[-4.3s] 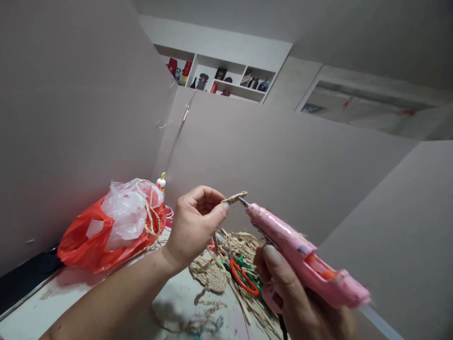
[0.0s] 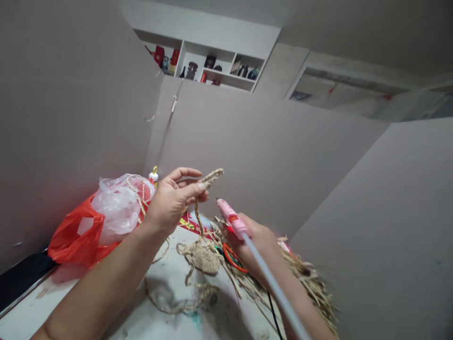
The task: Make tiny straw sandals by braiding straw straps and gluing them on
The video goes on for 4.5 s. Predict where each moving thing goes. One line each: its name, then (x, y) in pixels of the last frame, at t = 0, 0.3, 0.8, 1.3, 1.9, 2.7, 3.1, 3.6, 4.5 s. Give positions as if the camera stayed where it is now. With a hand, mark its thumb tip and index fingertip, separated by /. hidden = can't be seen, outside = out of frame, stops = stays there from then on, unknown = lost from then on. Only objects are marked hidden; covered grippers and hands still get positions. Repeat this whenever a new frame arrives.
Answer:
pink hot glue gun: (236, 224) (231, 266) (238, 290) stops
braided straw rope: (198, 219) (196, 216) (215, 246) (222, 253) (214, 258) (216, 259) (214, 258) (221, 269) (220, 272)
left hand: (209, 186)/(198, 176) (207, 184)/(196, 177) (237, 213)/(224, 204) (249, 222)/(234, 217) (237, 214)/(229, 216) (241, 213)/(235, 216) (241, 213)/(236, 214) (239, 219)/(246, 208) (253, 229)/(247, 209)
right hand: (227, 228)/(227, 228) (241, 278)/(238, 271) (257, 239)/(251, 227) (252, 212)/(251, 211) (237, 229)/(235, 234) (232, 227)/(233, 235) (231, 223)/(231, 234) (243, 221)/(241, 228) (269, 220)/(263, 221)

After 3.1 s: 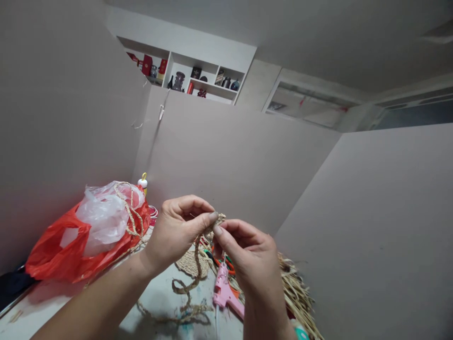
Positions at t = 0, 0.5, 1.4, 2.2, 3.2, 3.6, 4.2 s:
braided straw rope: (197, 260) (203, 269) (201, 272) (202, 273) (215, 284) (218, 295) (222, 286)
left hand: (220, 216)/(216, 218) (217, 221)/(224, 211) (229, 230)/(225, 212) (229, 229)/(224, 209) (243, 241)/(242, 238) (242, 243)/(260, 236) (246, 240)/(251, 233)
right hand: (213, 226)/(213, 236) (222, 224)/(221, 229) (243, 221)/(238, 222) (237, 227)/(240, 217) (255, 224)/(252, 233) (260, 225)/(258, 236) (291, 233)/(266, 220)

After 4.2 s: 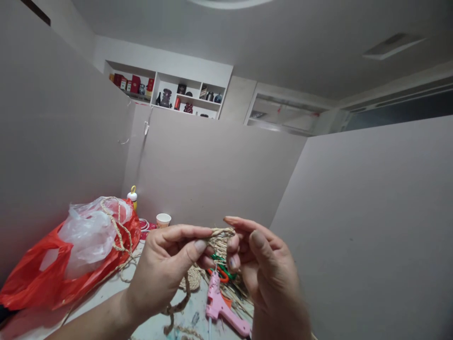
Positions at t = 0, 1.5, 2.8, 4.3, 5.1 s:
braided straw rope: (188, 288) (195, 287) (198, 305) (201, 289) (161, 268)
left hand: (210, 243)/(215, 237) (211, 245)/(208, 251) (221, 260)/(227, 231) (222, 247)/(223, 240) (176, 238)/(174, 234)
right hand: (245, 233)/(229, 223) (212, 247)/(213, 249) (215, 248)/(218, 260) (218, 232)/(212, 231) (179, 234)/(180, 239)

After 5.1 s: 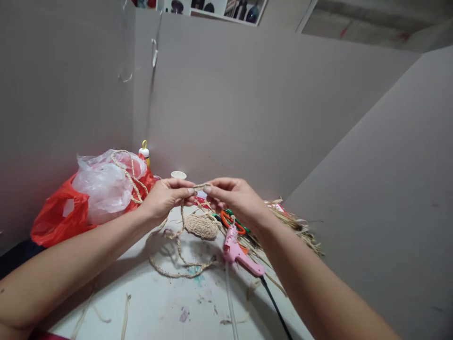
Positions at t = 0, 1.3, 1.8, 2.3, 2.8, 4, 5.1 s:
braided straw rope: (183, 222) (172, 254) (175, 251) (181, 249) (181, 250) (267, 235) (222, 240)
oval woven straw sole: (201, 227) (201, 227) (201, 227) (201, 227) (204, 224) (185, 221) (221, 191)
left hand: (198, 193)/(195, 189) (196, 219)/(197, 216) (199, 216)/(199, 215) (191, 211)/(191, 215) (193, 219)/(194, 218) (182, 173)/(184, 182) (203, 147)/(204, 167)
right hand: (203, 188)/(203, 194) (213, 220)/(208, 215) (211, 219)/(212, 228) (216, 217)/(218, 226) (216, 216)/(216, 223) (267, 213)/(253, 219) (246, 198)/(241, 201)

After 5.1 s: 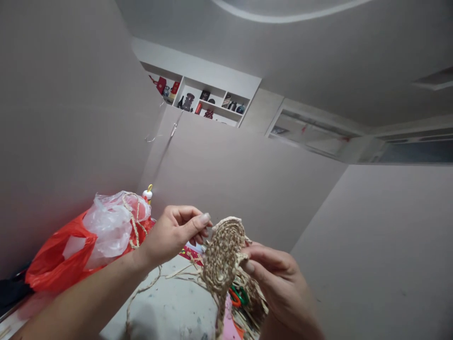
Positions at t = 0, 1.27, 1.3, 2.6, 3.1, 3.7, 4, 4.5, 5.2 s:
braided straw rope: (222, 304) (248, 296) (250, 297) (256, 307) (247, 294) (229, 272) (227, 271) (217, 269) (209, 264)
oval woven straw sole: (223, 253) (223, 246) (223, 246) (226, 249) (220, 244) (218, 236) (214, 240) (191, 287) (191, 287)
left hand: (213, 218)/(212, 231) (213, 229)/(208, 235) (213, 229)/(208, 235) (214, 231)/(210, 238) (212, 230)/(207, 235) (209, 225)/(206, 230) (207, 228)/(203, 233) (205, 237)/(199, 244) (217, 231)/(216, 233)
right hand: (242, 263)/(238, 266) (273, 259)/(268, 259) (275, 260)/(270, 260) (281, 267)/(274, 266) (268, 261)/(263, 260) (248, 245)/(243, 247) (244, 242)/(239, 244) (232, 244)/(229, 251) (221, 246)/(220, 253)

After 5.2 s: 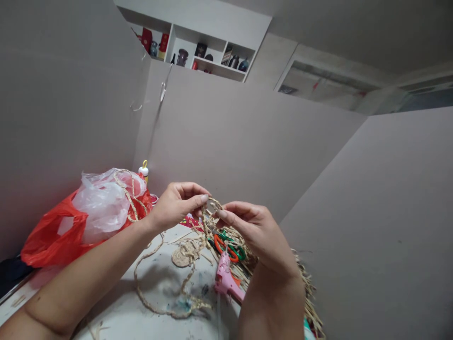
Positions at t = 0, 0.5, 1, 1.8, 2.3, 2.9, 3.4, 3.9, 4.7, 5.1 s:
braided straw rope: (204, 231) (210, 230) (214, 232) (208, 238) (209, 237) (204, 237) (225, 218) (227, 216) (219, 218) (196, 205)
left hand: (212, 199)/(211, 201) (211, 196)/(213, 197) (214, 200)/(214, 200) (216, 207)/(214, 212) (215, 208)/(216, 205) (219, 208)/(220, 203) (228, 224)/(224, 224) (231, 225)/(230, 216) (223, 205)/(222, 208) (205, 189)/(202, 193)
right hand: (217, 213)/(216, 220) (211, 210)/(209, 210) (211, 207)/(207, 208) (210, 214)/(206, 215) (210, 213)/(205, 218) (207, 218)/(199, 217) (239, 195)/(235, 197) (242, 199)/(238, 200) (229, 202)/(231, 196) (235, 203)/(233, 203)

